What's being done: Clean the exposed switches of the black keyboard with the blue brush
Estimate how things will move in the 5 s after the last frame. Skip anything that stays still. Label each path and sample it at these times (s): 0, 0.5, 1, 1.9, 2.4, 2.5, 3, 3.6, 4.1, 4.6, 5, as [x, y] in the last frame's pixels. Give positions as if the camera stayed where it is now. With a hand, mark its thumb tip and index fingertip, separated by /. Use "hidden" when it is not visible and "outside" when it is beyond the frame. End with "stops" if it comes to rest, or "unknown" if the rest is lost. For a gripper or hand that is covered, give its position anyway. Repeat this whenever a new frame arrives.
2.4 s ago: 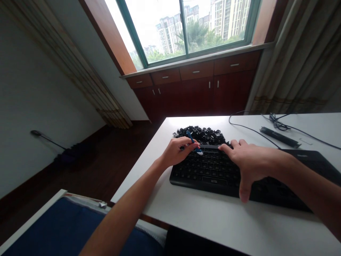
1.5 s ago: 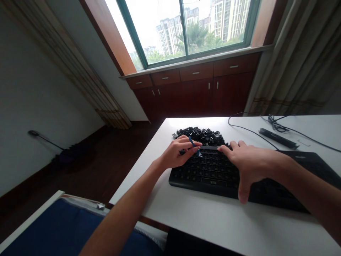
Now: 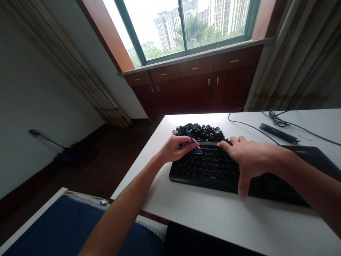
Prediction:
small blue brush with white bristles: [193, 142] [196, 146] [197, 148] [197, 148] [200, 147] [198, 148] [195, 147] [193, 144] [195, 143] [198, 147] [199, 145]

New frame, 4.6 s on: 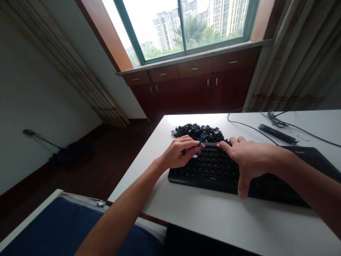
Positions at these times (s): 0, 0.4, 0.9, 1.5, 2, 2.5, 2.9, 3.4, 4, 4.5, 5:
left hand: [200, 151]/[207, 147] [201, 150]/[206, 147] [203, 154]/[208, 151] [203, 151]/[208, 149] [204, 154]/[209, 151] [199, 149]/[202, 148] [197, 149]/[201, 148] [199, 151]/[202, 149] [197, 149]/[198, 149] stops

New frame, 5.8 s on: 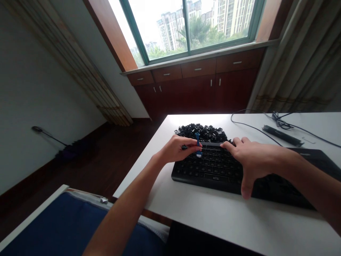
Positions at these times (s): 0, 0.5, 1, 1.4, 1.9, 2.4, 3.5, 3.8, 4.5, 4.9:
small blue brush with white bristles: [198, 145] [198, 144] [200, 146] [196, 142] [195, 141] [194, 144] [188, 144] [187, 144] [196, 146] [200, 147]
left hand: [200, 150]/[202, 148] [202, 151]/[204, 150] [200, 148]/[202, 146] [198, 145]/[201, 143] [197, 144]/[198, 142] [196, 150]/[198, 149] [190, 149]/[193, 148] [190, 148]/[192, 148] [196, 151]/[201, 147] [199, 153]/[205, 149]

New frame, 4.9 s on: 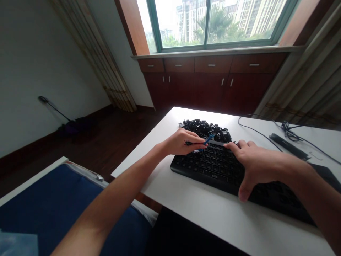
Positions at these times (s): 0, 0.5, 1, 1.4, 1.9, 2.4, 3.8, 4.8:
small blue brush with white bristles: [205, 143] [209, 144] [206, 141] [201, 138] [200, 138] [199, 138] [198, 139] [196, 140]
left hand: [204, 148]/[210, 145] [206, 150]/[212, 147] [205, 146]/[212, 144] [201, 145]/[205, 144] [202, 141]/[204, 141] [200, 145]/[202, 146] [202, 142]/[206, 130] [201, 130]/[203, 132]

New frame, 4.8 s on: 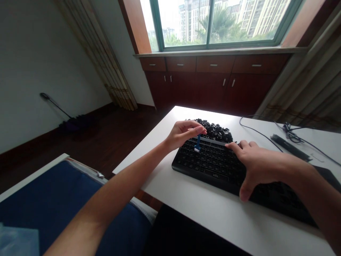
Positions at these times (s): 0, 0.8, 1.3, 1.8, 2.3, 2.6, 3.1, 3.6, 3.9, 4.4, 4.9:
small blue brush with white bristles: [198, 139] [194, 134] [193, 137] [188, 136] [191, 135] [191, 136] [194, 138] [197, 139] [199, 141] [198, 142] [197, 138]
left hand: [203, 130]/[206, 132] [195, 120]/[199, 118] [199, 123]/[201, 123] [193, 119]/[195, 119] [196, 122]/[199, 121] [197, 123]/[200, 122] [201, 127]/[204, 126] [206, 136]/[210, 133] [209, 143]/[214, 138] [208, 139]/[213, 135] [204, 136]/[203, 136]

